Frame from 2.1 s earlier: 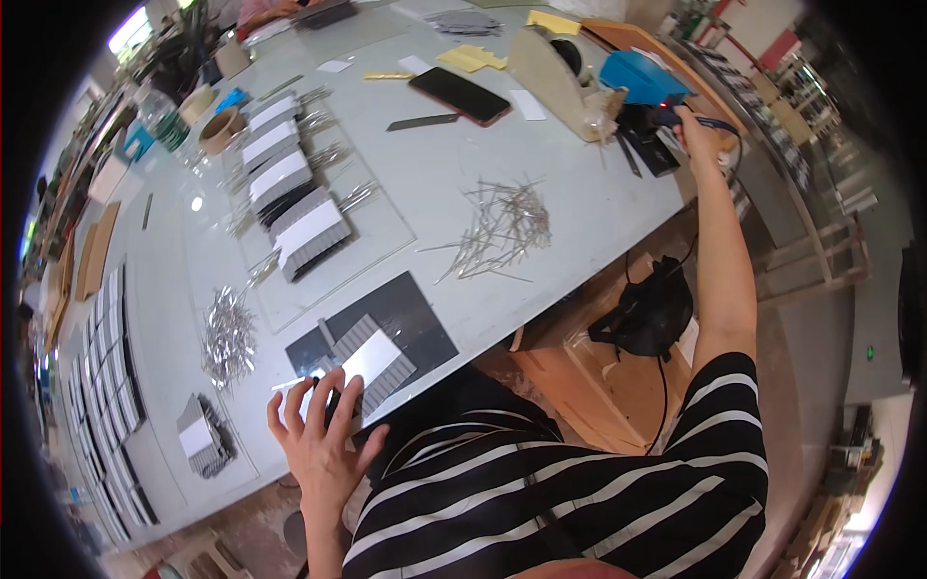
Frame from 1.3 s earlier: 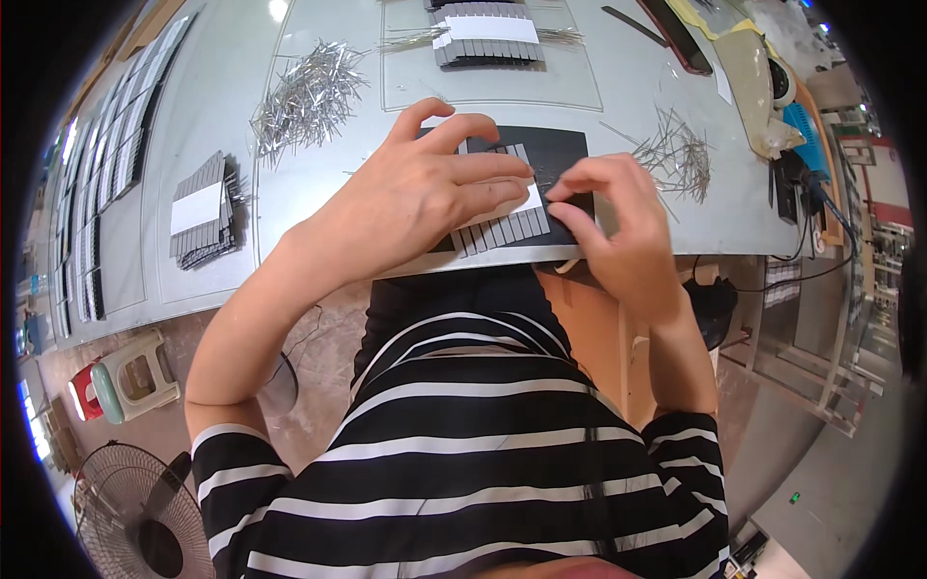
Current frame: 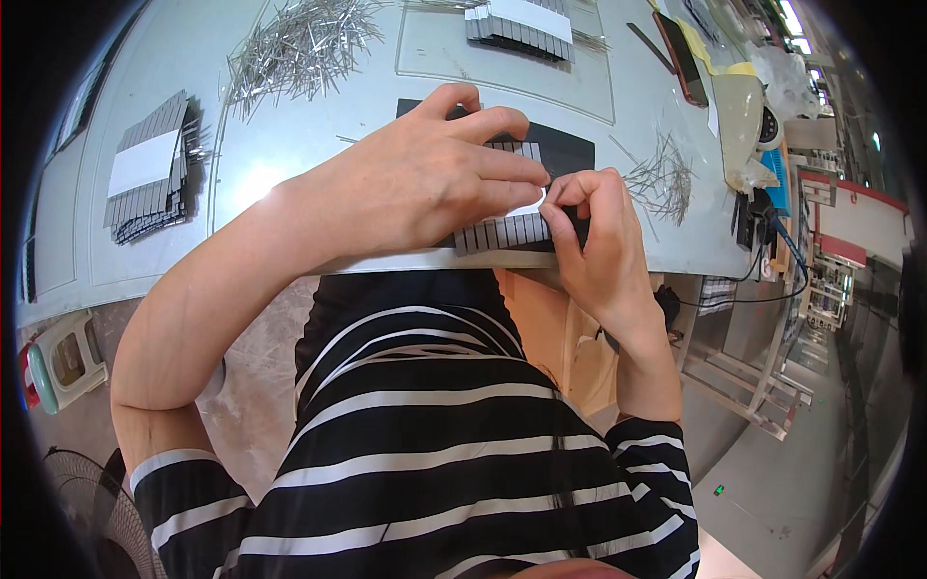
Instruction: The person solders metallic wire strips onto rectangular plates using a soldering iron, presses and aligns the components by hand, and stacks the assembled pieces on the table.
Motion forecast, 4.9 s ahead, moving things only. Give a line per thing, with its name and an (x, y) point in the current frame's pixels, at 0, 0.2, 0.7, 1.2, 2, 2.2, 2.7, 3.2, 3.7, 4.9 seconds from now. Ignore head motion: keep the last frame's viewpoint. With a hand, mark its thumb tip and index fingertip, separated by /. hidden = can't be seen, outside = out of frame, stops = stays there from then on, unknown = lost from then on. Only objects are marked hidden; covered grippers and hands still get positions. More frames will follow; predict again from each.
left hand: (497, 208)/(533, 191) (500, 209)/(531, 192) (498, 206)/(525, 191) (500, 207)/(525, 194) (494, 208)/(526, 195) (498, 208)/(531, 191) (509, 201)/(542, 174) (510, 192)/(546, 166) (508, 189)/(548, 157) (507, 189)/(548, 151)
right hand: (549, 212)/(564, 194) (554, 215)/(564, 204) (554, 214)/(573, 192) (550, 211)/(574, 195) (510, 252)/(549, 232) (505, 260)/(542, 241) (495, 265)/(535, 252) (479, 280)/(519, 271) (508, 244)/(541, 222) (453, 298)/(481, 277)

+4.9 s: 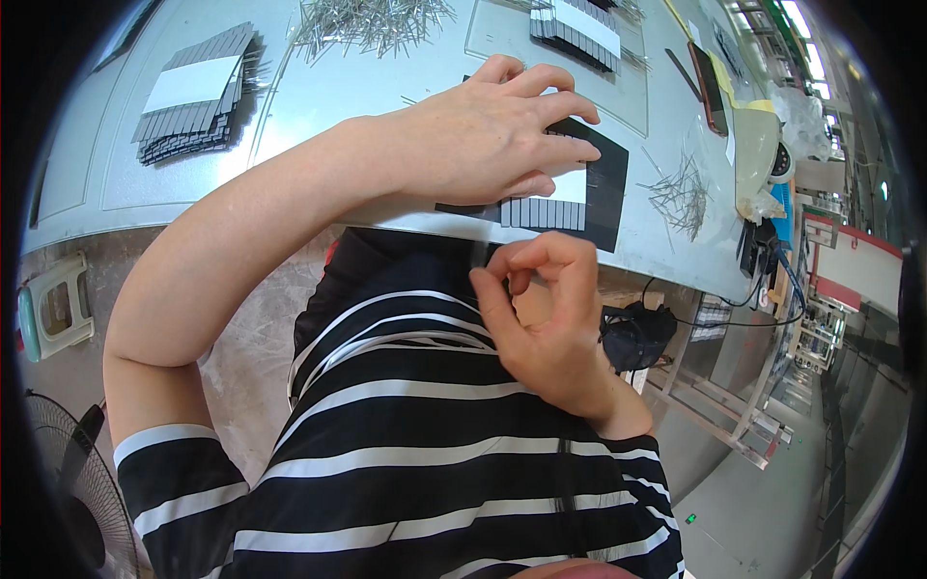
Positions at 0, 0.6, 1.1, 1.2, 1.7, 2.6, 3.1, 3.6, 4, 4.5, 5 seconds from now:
white paper card: (562, 185) (562, 185) (562, 185) (562, 185) (562, 185) (562, 185) (562, 185) (560, 184) (570, 232) (728, 148) (733, 152)
piece of clear tape: (479, 253) (598, 233) (624, 287) (625, 295) (694, 267) hidden hidden hidden hidden hidden hidden
left hand: (546, 181)/(589, 151) (568, 178)/(600, 140) (611, 281)/(621, 271) (613, 284)/(622, 280) (678, 275)/(679, 261) (754, 169)/(751, 138) (473, 200)/(528, 167) (467, 237)/(502, 184) (462, 229)/(504, 185) (473, 235)/(517, 187) (475, 211)/(514, 158)
right hand: (483, 278)/(519, 256) (608, 273)/(639, 248) (645, 317)/(650, 284) (644, 327)/(645, 306) (681, 296)/(685, 281) (745, 199)/(743, 205) (595, 225)/(615, 195) (540, 254)/(577, 189) (584, 257)/(602, 236) (733, 157)/(732, 161) (509, 268)/(545, 179)

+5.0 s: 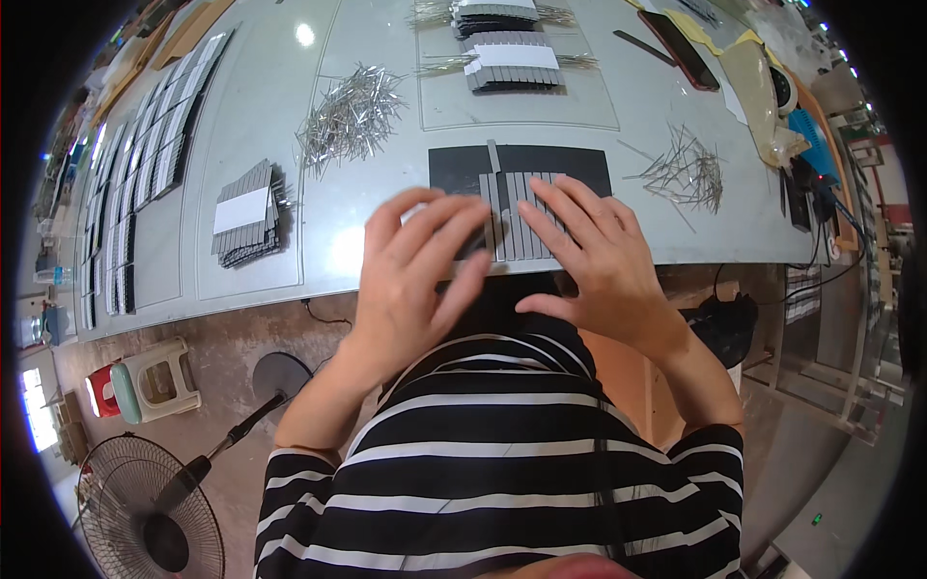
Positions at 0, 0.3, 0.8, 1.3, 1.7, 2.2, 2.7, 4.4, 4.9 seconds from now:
panel of joined gray strips: (524, 216) (538, 251) (701, 65) outside stops
single narrow gray strip: (494, 159) (493, 162) (489, 234) (486, 303) (504, 256) (534, 174) hidden hidden (475, 257)
left hand: (474, 257)/(482, 205) (461, 182)/(493, 146) (474, 292)/(486, 234) (434, 331)/(442, 306) (429, 271)/(421, 259) (518, 189)/(515, 169) (425, 231)/(426, 200) (471, 284)/(490, 267) (442, 281)/(454, 256)
right hand: (530, 296)/(526, 210) (552, 280)/(539, 250) (703, 57)/(700, 51) outside (609, 35)/(601, 21) (544, 188)/(540, 179) (701, 4)/(708, 8) outside (812, 175)/(806, 196)

